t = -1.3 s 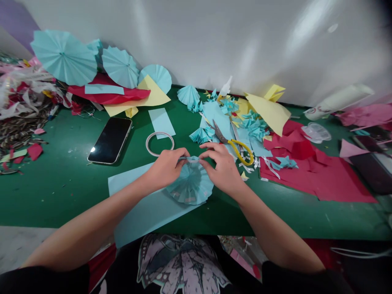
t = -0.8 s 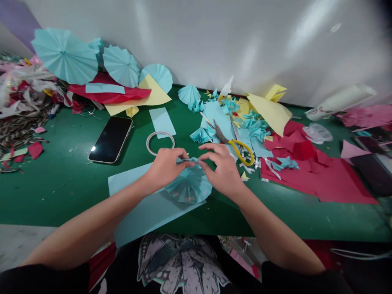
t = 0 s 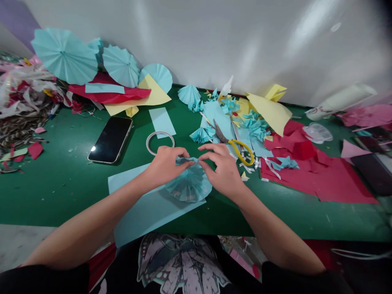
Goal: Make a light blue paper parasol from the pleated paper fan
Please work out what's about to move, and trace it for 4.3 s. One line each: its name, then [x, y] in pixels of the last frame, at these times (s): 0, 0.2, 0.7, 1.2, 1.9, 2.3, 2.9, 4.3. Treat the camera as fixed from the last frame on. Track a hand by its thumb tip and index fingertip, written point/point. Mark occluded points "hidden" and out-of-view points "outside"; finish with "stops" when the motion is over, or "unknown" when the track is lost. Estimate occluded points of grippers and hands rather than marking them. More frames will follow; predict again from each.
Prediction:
light blue pleated paper fan: [189, 180] [189, 180] [190, 181] [190, 181] [190, 182] [191, 184] [191, 181] [192, 169]
left hand: [195, 162]/[189, 162] [194, 162]/[188, 164] [191, 163]/[189, 164] [192, 162]/[190, 163] [191, 163]/[191, 167] [192, 165]/[192, 166] [191, 162]/[191, 163] [164, 152]/[164, 154]
right hand: [202, 160]/[199, 164] [202, 160]/[200, 164] [201, 160]/[198, 164] [199, 163]/[198, 163] [199, 163]/[197, 167] [199, 163]/[198, 169] [200, 160]/[197, 163] [201, 156]/[202, 143]

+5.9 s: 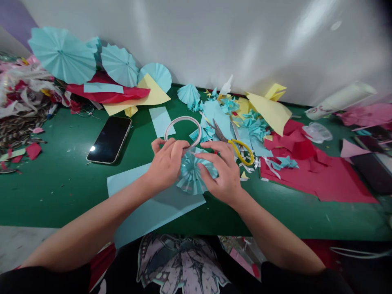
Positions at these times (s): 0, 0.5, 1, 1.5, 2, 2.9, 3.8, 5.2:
light blue pleated paper fan: [194, 171] [194, 171] [194, 171] [194, 171] [189, 173] [193, 181] [187, 182] [191, 181]
thin white tape roll: [183, 133] [189, 140] [190, 143] [158, 121] [155, 139] stops
left hand: [178, 149]/[188, 149] [191, 159]/[195, 161] [192, 164]/[194, 170] [166, 134]/[168, 134] [182, 144]/[182, 145] [189, 163]/[189, 157] [190, 163]/[187, 163] [190, 163]/[189, 163]
right hand: [202, 163]/[195, 158] [203, 162]/[194, 161] [200, 165]/[200, 168] [207, 160]/[204, 148] [206, 160]/[201, 137] [206, 160]/[197, 140] stops

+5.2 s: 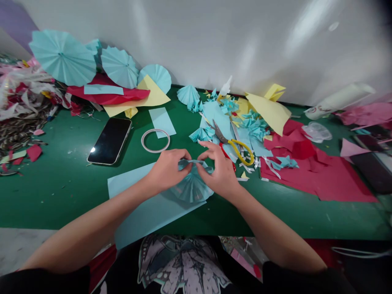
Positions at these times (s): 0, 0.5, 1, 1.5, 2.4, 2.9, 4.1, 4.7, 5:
right hand: [199, 164]/[198, 143] [200, 163]/[196, 145] [200, 163]/[198, 143] [201, 163]/[198, 143] [205, 159]/[198, 160] [200, 164]/[202, 153] [202, 159]/[209, 144] [196, 163]/[197, 156] [198, 161]/[198, 163]

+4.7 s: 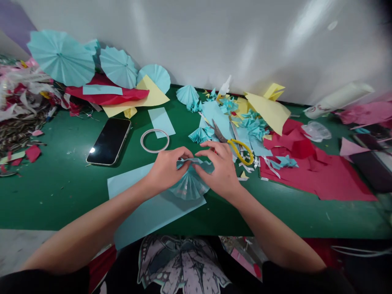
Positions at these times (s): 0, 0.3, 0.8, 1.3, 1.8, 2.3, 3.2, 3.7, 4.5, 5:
right hand: [195, 163]/[197, 156] [197, 161]/[197, 163] [200, 161]/[199, 165] [197, 163]/[197, 166] [199, 163]/[196, 166] [198, 163]/[195, 167] [196, 165]/[194, 169] [200, 160]/[197, 160] [196, 163]/[198, 168] [198, 165]/[198, 170]

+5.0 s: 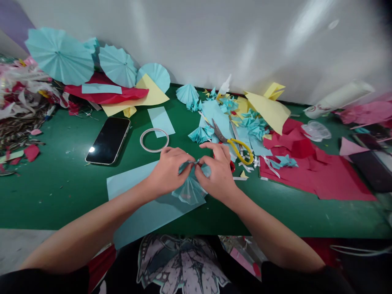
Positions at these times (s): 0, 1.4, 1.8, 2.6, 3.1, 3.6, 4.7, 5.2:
light blue pleated paper fan: [190, 184] [190, 182] [190, 182] [184, 170] [192, 165] [192, 176] [191, 182] [192, 184]
left hand: [191, 164]/[195, 166] [191, 162]/[194, 164] [191, 162]/[194, 164] [178, 151]/[180, 153] [176, 154]/[177, 153] [181, 161]/[181, 157] [191, 163]/[194, 164] [193, 167]/[196, 169]
right hand: [198, 164]/[198, 170] [196, 165]/[200, 171] [196, 165]/[199, 169] [211, 159]/[213, 166] [212, 147]/[209, 145] [206, 156]/[203, 157] [198, 163]/[197, 168] [198, 167]/[198, 175]

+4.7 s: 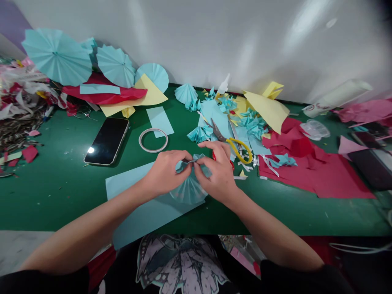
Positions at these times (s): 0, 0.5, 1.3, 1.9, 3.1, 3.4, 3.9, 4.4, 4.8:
light blue pleated paper fan: [190, 181] [190, 184] [189, 185] [186, 176] [187, 185] [188, 187] [190, 190] stops
left hand: [189, 163]/[193, 164] [191, 166]/[195, 169] [191, 165]/[194, 166] [181, 156]/[183, 157] [191, 156]/[188, 164] [185, 162]/[185, 169] [189, 165]/[192, 170] stops
right hand: [197, 163]/[195, 168] [196, 166]/[197, 175] [196, 166]/[197, 173] [203, 164]/[205, 175] [198, 161]/[195, 167] [196, 162]/[196, 163] [195, 165]/[197, 176] stops

